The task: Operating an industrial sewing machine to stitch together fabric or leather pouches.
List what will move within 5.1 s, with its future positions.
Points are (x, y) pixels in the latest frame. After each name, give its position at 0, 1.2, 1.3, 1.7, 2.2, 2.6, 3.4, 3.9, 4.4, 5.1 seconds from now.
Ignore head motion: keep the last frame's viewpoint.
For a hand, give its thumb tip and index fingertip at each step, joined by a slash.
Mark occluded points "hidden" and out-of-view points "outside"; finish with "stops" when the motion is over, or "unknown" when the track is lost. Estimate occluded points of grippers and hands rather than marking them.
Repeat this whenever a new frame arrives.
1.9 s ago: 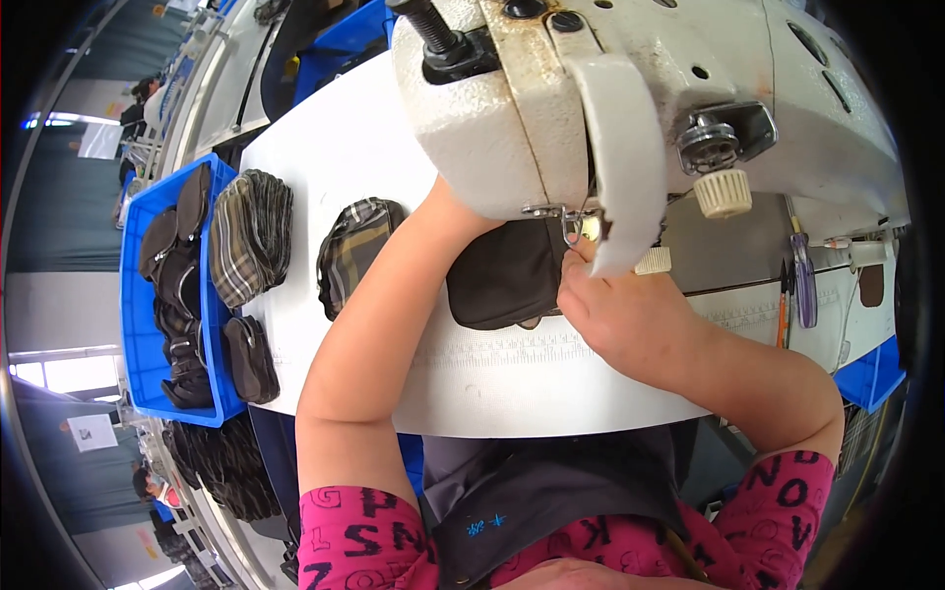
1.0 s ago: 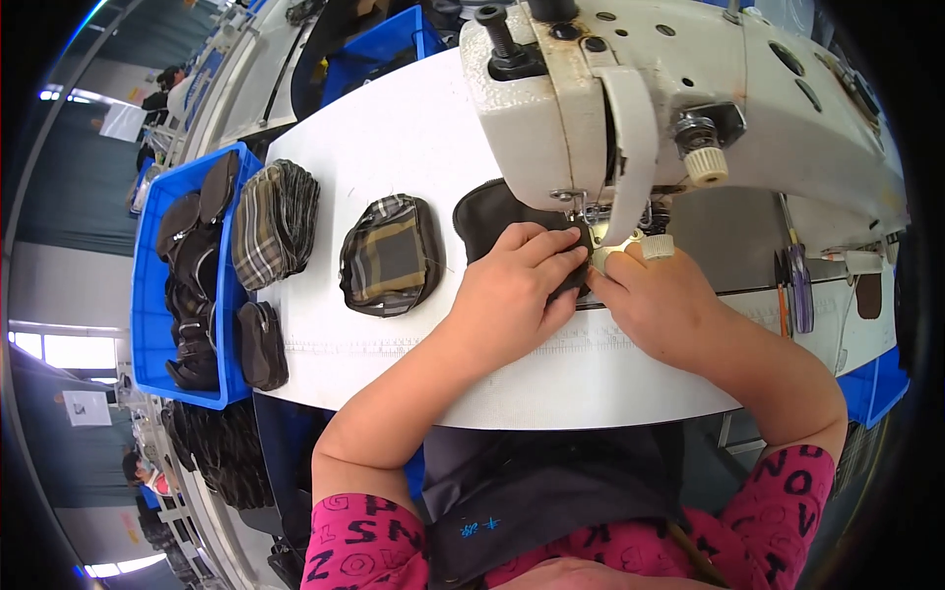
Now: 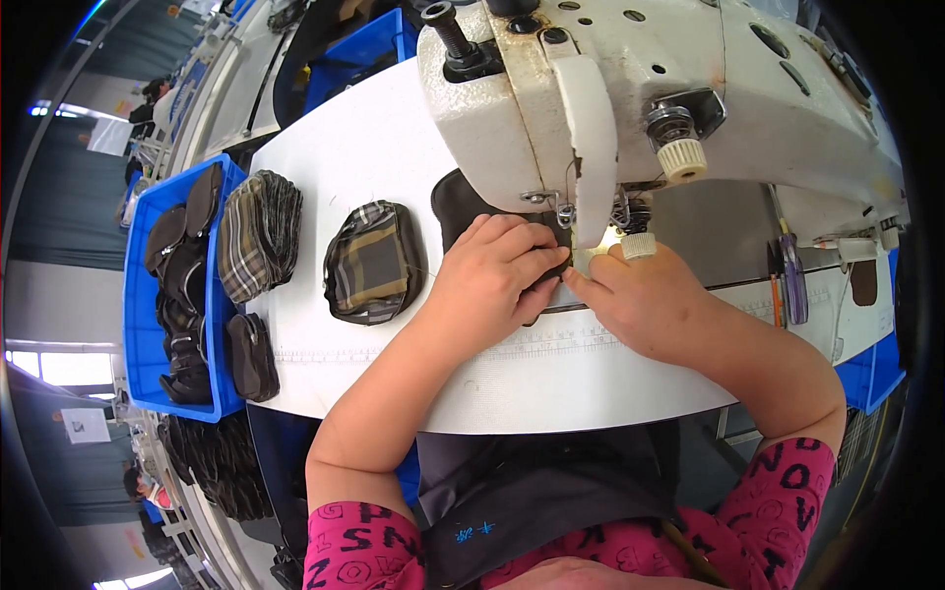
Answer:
dark brown zippered pouch: (495, 224) (480, 209) (485, 208) (485, 205) (488, 206) (486, 198) (488, 198) (485, 199) (483, 195) (487, 238)
left hand: (544, 284)/(559, 257) (533, 251)/(544, 227) (536, 236)/(538, 219) (532, 246)/(551, 233) (535, 245)/(560, 232) (537, 246)/(554, 231) (537, 241)/(547, 226) (546, 241)/(551, 225) (542, 233)/(546, 213) (535, 236)/(537, 226)
right hand: (600, 302)/(577, 278) (602, 276)/(568, 247) (604, 279)/(570, 252) (601, 287)/(568, 259) (596, 292)/(565, 259) (591, 285)/(561, 252) (607, 288)/(577, 250) (596, 287)/(567, 249) (601, 279)/(571, 235) (606, 280)/(571, 242)

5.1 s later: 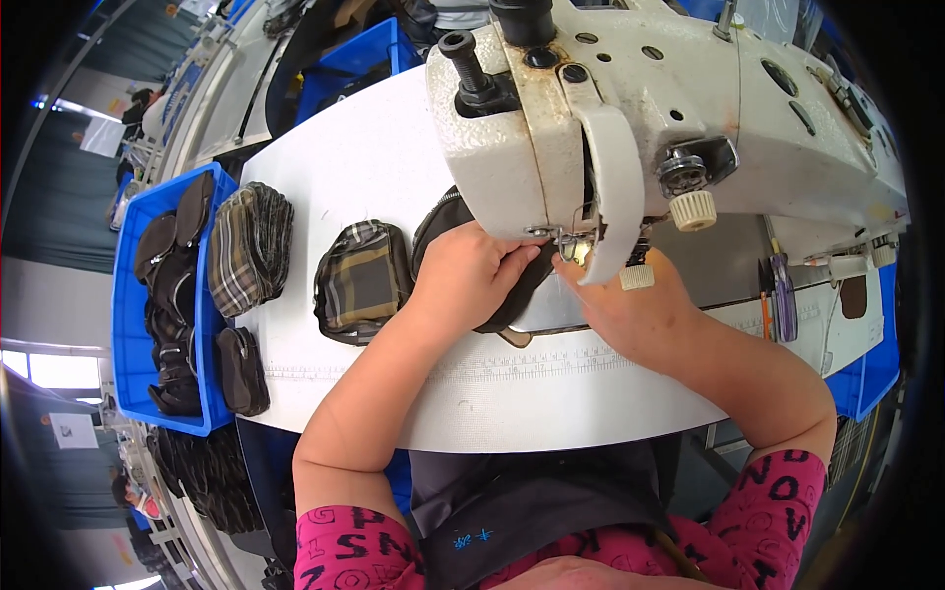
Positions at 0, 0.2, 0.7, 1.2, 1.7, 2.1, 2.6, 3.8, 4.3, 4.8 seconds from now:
left hand: (528, 256)/(531, 246) (521, 256)/(518, 250) (523, 251)/(520, 233) (533, 269)/(525, 242) (505, 278)/(511, 255) (523, 288)/(543, 260) (527, 281)/(539, 262) (519, 287)/(553, 264) (533, 287)/(554, 259) (528, 292)/(558, 253)
right hand: (597, 300)/(564, 263) (596, 296)/(561, 262) (598, 298)/(563, 265) (596, 294)/(566, 263) (583, 299)/(554, 272) (583, 301)/(551, 275) (586, 304)/(561, 283) (598, 304)/(564, 278) (601, 295)/(568, 276) (598, 284)/(569, 268)

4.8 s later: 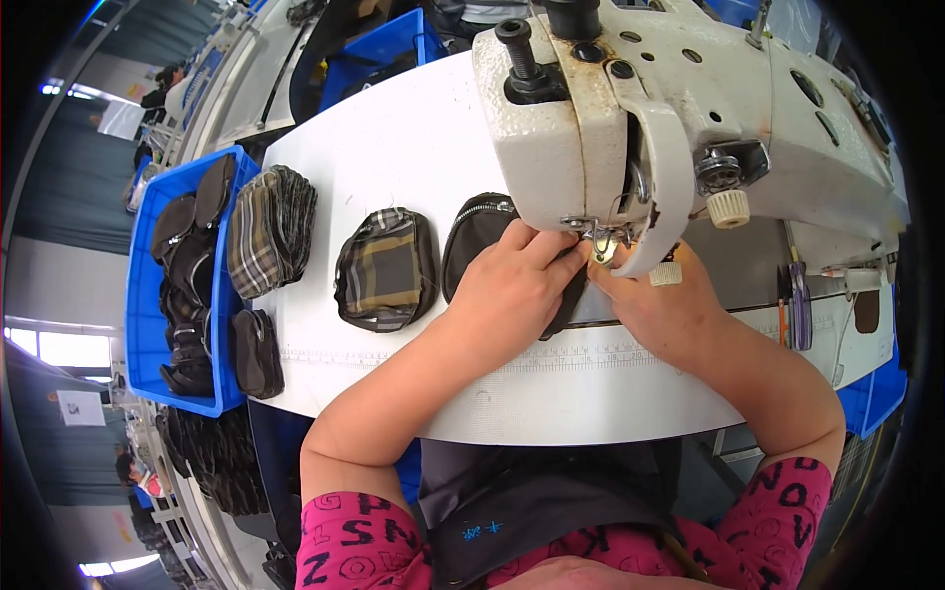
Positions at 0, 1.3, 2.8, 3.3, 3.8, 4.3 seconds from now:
left hand: (552, 286)/(583, 248) (539, 300)/(579, 260) (550, 305)/(581, 272) (550, 302)/(579, 270) (546, 310)/(578, 273) (561, 316)/(586, 271)
right hand: (621, 282)/(593, 263) (615, 315)/(598, 297) (617, 320)/(592, 296) (614, 322)/(591, 296) (614, 329)/(585, 303) (617, 332)/(597, 310)

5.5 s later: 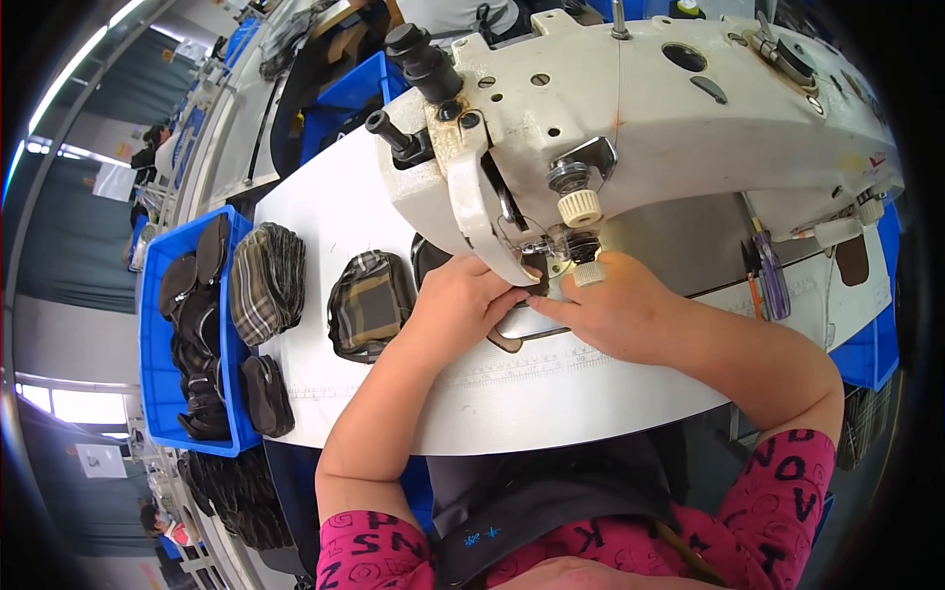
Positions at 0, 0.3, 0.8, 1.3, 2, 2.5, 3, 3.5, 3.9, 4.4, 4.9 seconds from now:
left hand: (517, 290)/(524, 272) (518, 293)/(528, 273) (522, 291)/(534, 267) (521, 280)/(533, 258) (525, 284)/(529, 267) (525, 284)/(534, 266) (523, 279)/(528, 264) (524, 281)/(530, 266) (527, 278)/(531, 263) (524, 270)/(530, 253) (506, 273)/(509, 254)
right hand: (578, 317)/(539, 301) (579, 319)/(538, 301) (579, 319)/(541, 298) (583, 307)/(547, 284) (585, 303)/(567, 288) (584, 281)/(576, 271) (580, 302)/(546, 282) (583, 298)/(554, 272) (590, 301)/(561, 276) (588, 284)/(556, 263) (581, 298)/(551, 274)

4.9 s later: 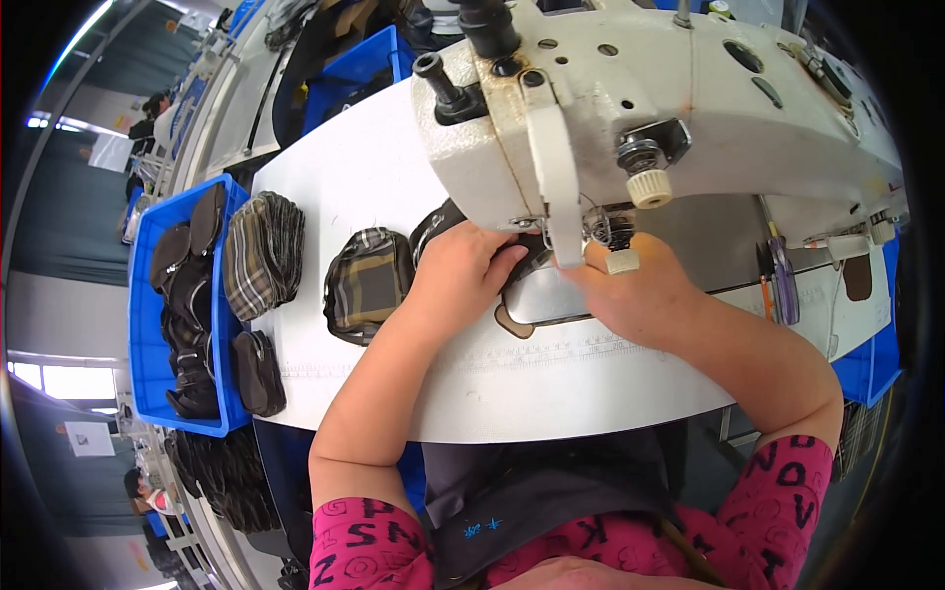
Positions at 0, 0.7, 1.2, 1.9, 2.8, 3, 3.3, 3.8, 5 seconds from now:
dark brown zippered pouch: (477, 248) (475, 249) (479, 250) (483, 248) (489, 255) (487, 256) (486, 254) (485, 254) (494, 264)
left hand: (520, 254)/(525, 236) (491, 276)/(509, 238) (516, 274)/(533, 253) (525, 289)/(542, 256) (528, 230)/(517, 232) (521, 239)/(516, 232) (526, 274)/(548, 252) (524, 290)/(542, 254) (534, 311)/(547, 251)
right hand: (594, 287)/(566, 259) (573, 298)/(537, 268) (564, 304)/(551, 263) (565, 301)/(565, 278) (572, 303)/(556, 272) (570, 304)/(563, 276) (570, 303)/(566, 279) (573, 306)/(558, 275) (582, 307)/(569, 284)

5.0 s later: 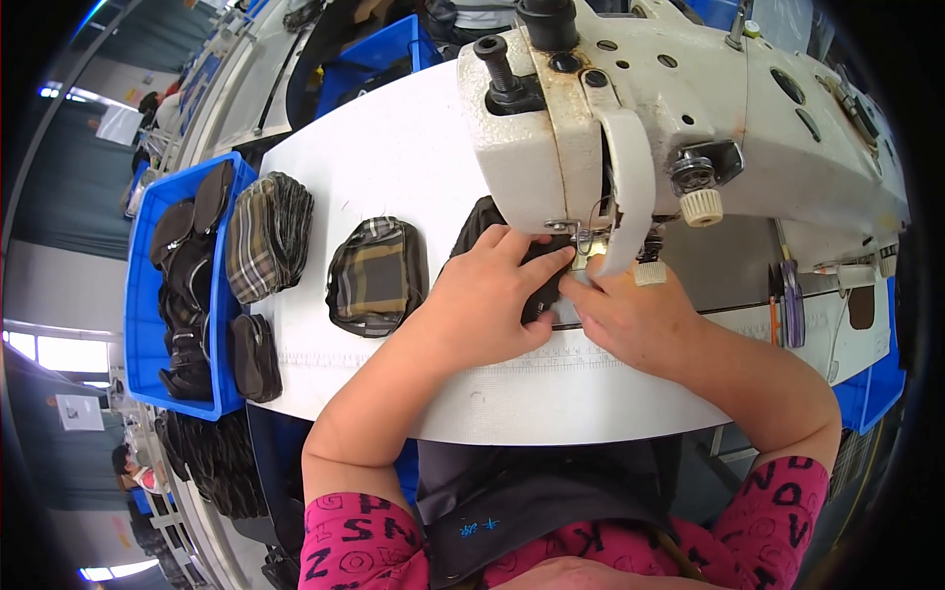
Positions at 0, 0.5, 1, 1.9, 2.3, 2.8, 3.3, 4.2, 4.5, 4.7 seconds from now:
dark brown zippered pouch: (506, 264) (520, 272) (523, 276) (519, 279) (520, 280) (522, 268) (517, 250) (517, 263) stops
left hand: (543, 316)/(561, 255) (557, 309)/(568, 259) (567, 310)/(564, 252) (523, 316)/(566, 286) (531, 309)/(570, 285) (536, 295)/(571, 273) (543, 284)/(563, 267) (538, 311)/(537, 287) (543, 293)/(544, 272) (545, 282)/(555, 252)
right hand: (591, 314)/(581, 290) (602, 318)/(595, 301) (613, 300)/(594, 283) (604, 332)/(577, 312) (609, 340)/(580, 317) (607, 326)/(586, 307) (611, 311)/(584, 285) (594, 303)/(563, 279) (587, 313)/(573, 279) (580, 316)/(575, 281)

